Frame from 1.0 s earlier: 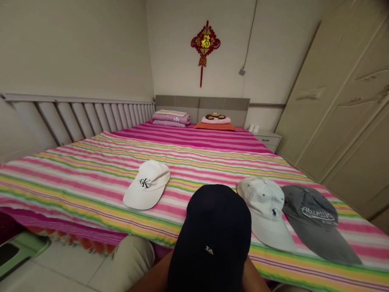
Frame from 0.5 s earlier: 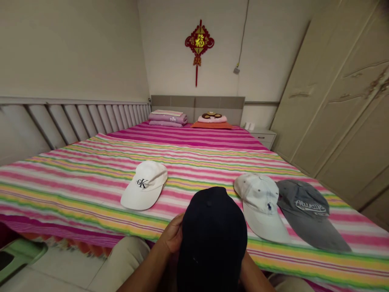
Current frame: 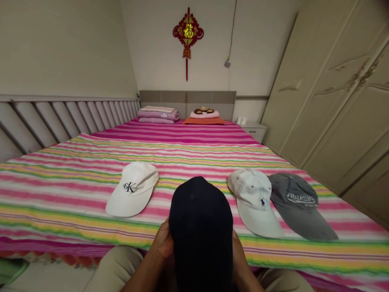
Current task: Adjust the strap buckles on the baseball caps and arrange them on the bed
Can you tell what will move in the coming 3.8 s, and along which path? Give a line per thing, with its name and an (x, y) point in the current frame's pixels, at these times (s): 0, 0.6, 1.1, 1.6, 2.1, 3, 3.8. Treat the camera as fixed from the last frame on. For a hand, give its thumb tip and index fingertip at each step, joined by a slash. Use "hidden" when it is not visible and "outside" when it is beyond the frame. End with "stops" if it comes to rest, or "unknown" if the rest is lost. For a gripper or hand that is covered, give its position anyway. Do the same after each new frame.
navy baseball cap: (201, 231) (208, 202) (212, 190) (212, 193) stops
white CK baseball cap: (133, 188) (133, 188) (133, 188) (133, 188) (133, 188) (134, 187) (133, 174)
left hand: (180, 217)/(184, 216) (193, 188)/(194, 182) (200, 181)/(199, 179) (200, 184)/(200, 184) (201, 198)/(198, 189) (118, 215)/(117, 217) (122, 200)/(118, 197)
right hand: (221, 219)/(212, 219) (224, 225)/(222, 226) (224, 207)/(228, 209) (227, 210)/(233, 209) (232, 218)/(234, 226) (204, 242)/(205, 247) (203, 244)/(205, 247)

